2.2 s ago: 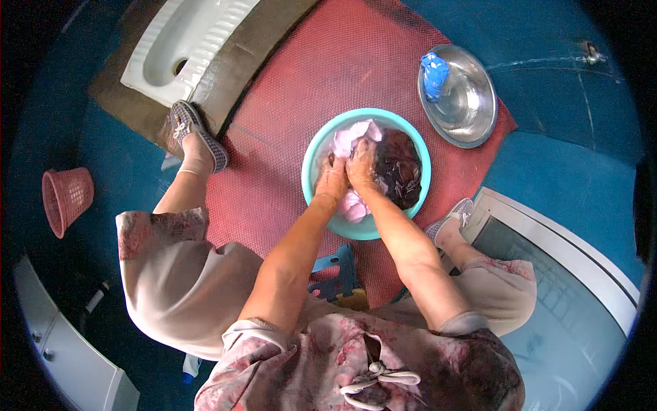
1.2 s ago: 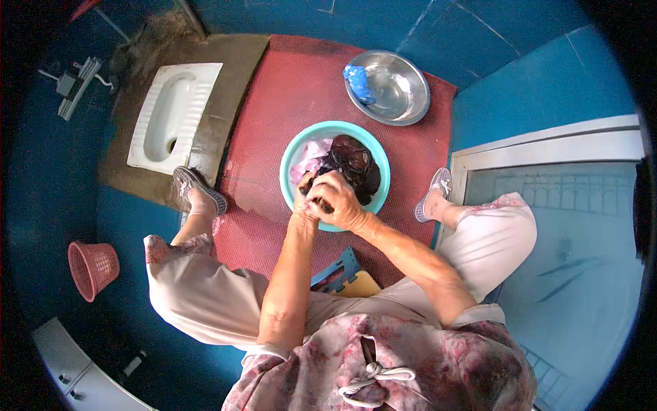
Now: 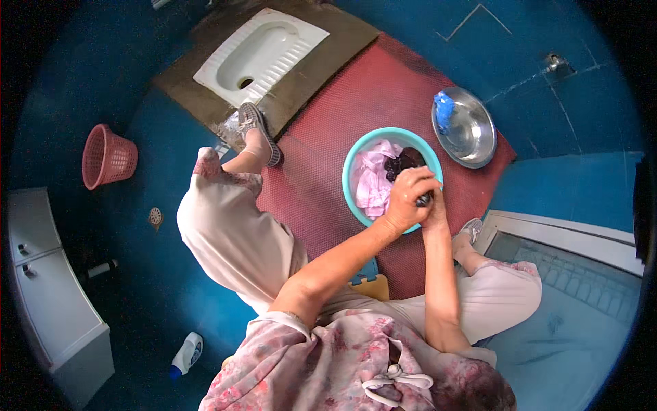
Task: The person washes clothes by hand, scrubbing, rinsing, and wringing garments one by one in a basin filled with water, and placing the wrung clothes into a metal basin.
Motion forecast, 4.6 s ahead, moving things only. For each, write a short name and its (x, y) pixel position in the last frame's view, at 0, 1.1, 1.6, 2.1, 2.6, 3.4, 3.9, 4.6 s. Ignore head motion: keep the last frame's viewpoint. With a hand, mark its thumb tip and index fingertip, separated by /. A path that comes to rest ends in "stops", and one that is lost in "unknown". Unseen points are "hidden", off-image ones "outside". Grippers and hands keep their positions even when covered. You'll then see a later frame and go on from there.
black patterned garment: (422, 197) (421, 190) (411, 191) (432, 171) (460, 183) (427, 192) (447, 157) (466, 119)
left hand: (431, 197)/(436, 185) (417, 175)/(419, 167) (412, 174)/(415, 179) (422, 184)/(416, 163) (433, 204)/(433, 191) (438, 208)/(435, 202) (383, 172)/(369, 159) (376, 192)/(372, 189)
right hand: (439, 180)/(420, 172) (438, 168)/(434, 168) (410, 200)/(415, 194) (433, 180)/(420, 172) unknown

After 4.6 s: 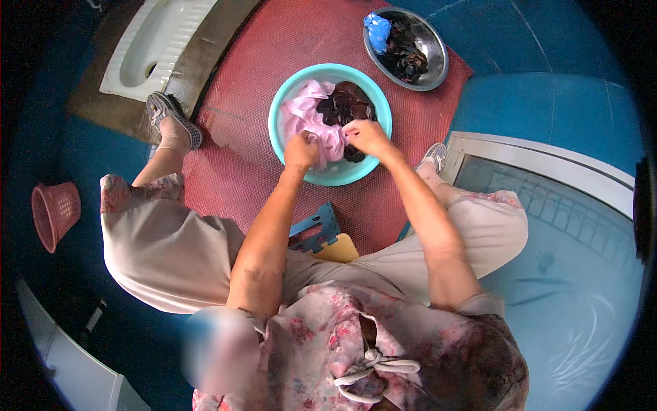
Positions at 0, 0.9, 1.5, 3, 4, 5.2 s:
light pink garment: (313, 123) (324, 122) (367, 89) (298, 133) (318, 128) (321, 140)
left hand: (315, 139)/(311, 136) (297, 110)/(295, 101) (301, 126)/(292, 125) (292, 116)/(310, 112) (300, 138)/(282, 128) (305, 131)/(329, 129)
right hand: (347, 138)/(345, 127) (362, 114)/(361, 105) (457, 85)/(465, 47) (309, 150)/(305, 137) (318, 146)/(322, 119) (325, 161)/(325, 146)

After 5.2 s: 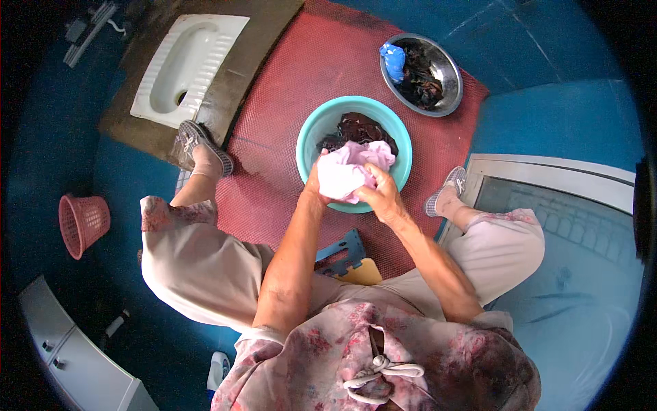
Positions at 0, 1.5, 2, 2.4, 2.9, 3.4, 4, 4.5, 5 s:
light pink garment: (349, 170) (332, 155) (333, 158) (340, 174) (343, 171) (358, 162) (361, 141) (360, 150) (361, 177)
left hand: (334, 161)/(356, 157) (339, 184)/(324, 161) (341, 175)/(332, 162) (330, 156)/(315, 144) (329, 161)/(332, 148) (332, 152)/(336, 134) (381, 172)/(371, 154) (363, 151)/(365, 152) (396, 141)/(389, 137)
right hand: (354, 189)/(353, 174) (346, 178)/(343, 157) (347, 180)/(346, 174) (363, 187)/(362, 183) (365, 176)/(368, 161) (393, 140)/(382, 139) (425, 120)/(409, 115) (412, 142)/(406, 140) (370, 172)/(369, 137)

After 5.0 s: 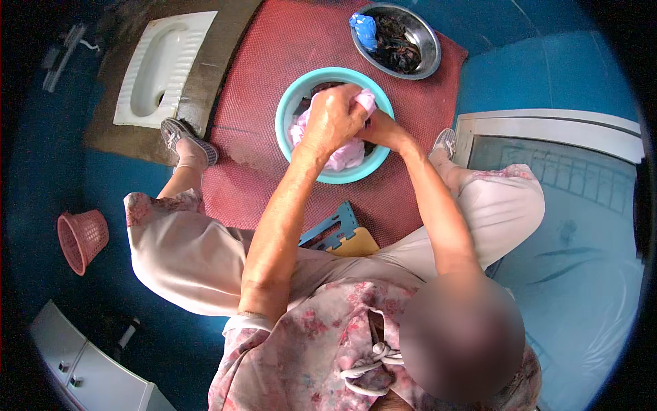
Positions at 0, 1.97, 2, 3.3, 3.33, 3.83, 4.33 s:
light pink garment: (339, 144) (333, 121) (323, 125) (320, 129) (323, 122) (363, 58) (484, 66)
left hand: (367, 100)/(361, 98) (305, 103)/(298, 96) (306, 112)/(299, 102) (288, 96)/(282, 97) (288, 91)/(282, 92) outside unknown
right hand: (348, 138)/(344, 104) (358, 105)/(352, 87) (350, 115)/(346, 98) (356, 118)/(349, 115) (361, 112)/(354, 110) (438, 4)/(416, 5) unknown

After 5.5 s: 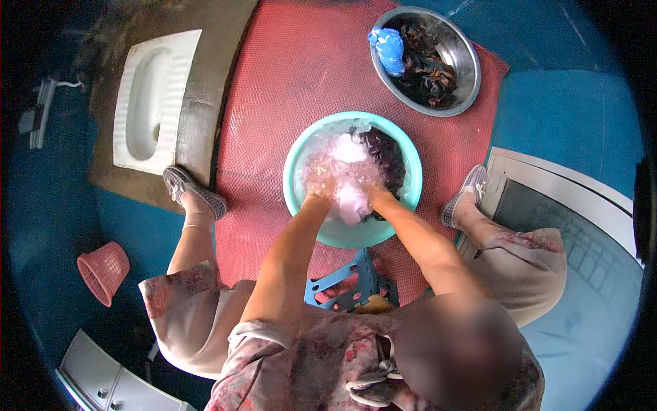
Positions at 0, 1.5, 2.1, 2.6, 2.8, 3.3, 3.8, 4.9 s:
light pink garment: (348, 175) (419, 189) (374, 194) (380, 194) (389, 202) (367, 198) (384, 217) (366, 238)
left hand: (333, 177)/(329, 159) (311, 165)/(303, 142) (394, 190)/(377, 177) (323, 202)/(333, 161) (358, 175)/(354, 143) (390, 224)/(391, 188) (388, 211)/(405, 201) (379, 222)/(403, 225)

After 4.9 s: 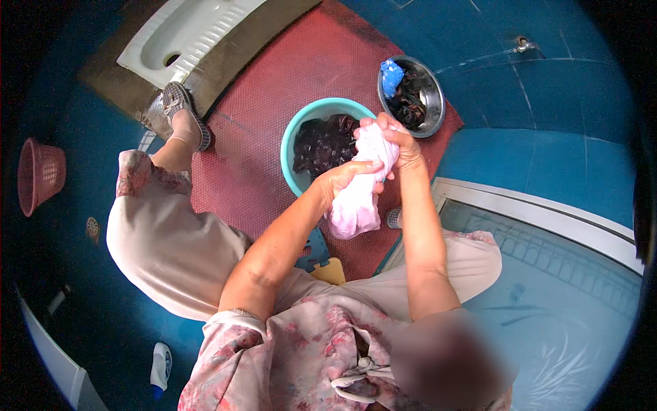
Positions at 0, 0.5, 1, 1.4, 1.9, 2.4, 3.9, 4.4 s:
light pink garment: (365, 177) (330, 182) (346, 141) (349, 138) (350, 142) (346, 141) (355, 138) (381, 145)
left hand: (381, 163)/(391, 176) (380, 160)/(369, 154) (366, 139)/(355, 135) (367, 126)/(361, 119) (347, 129)/(348, 129) (341, 123)/(352, 124) (369, 157)/(363, 134) (382, 177)/(380, 165)
right hand: (391, 135)/(379, 125) (350, 131)/(348, 122) (377, 145)/(388, 118) (339, 201)/(350, 156) (387, 151)/(380, 135) (374, 167)/(370, 142) (389, 147)/(356, 142) (375, 148)/(350, 144)

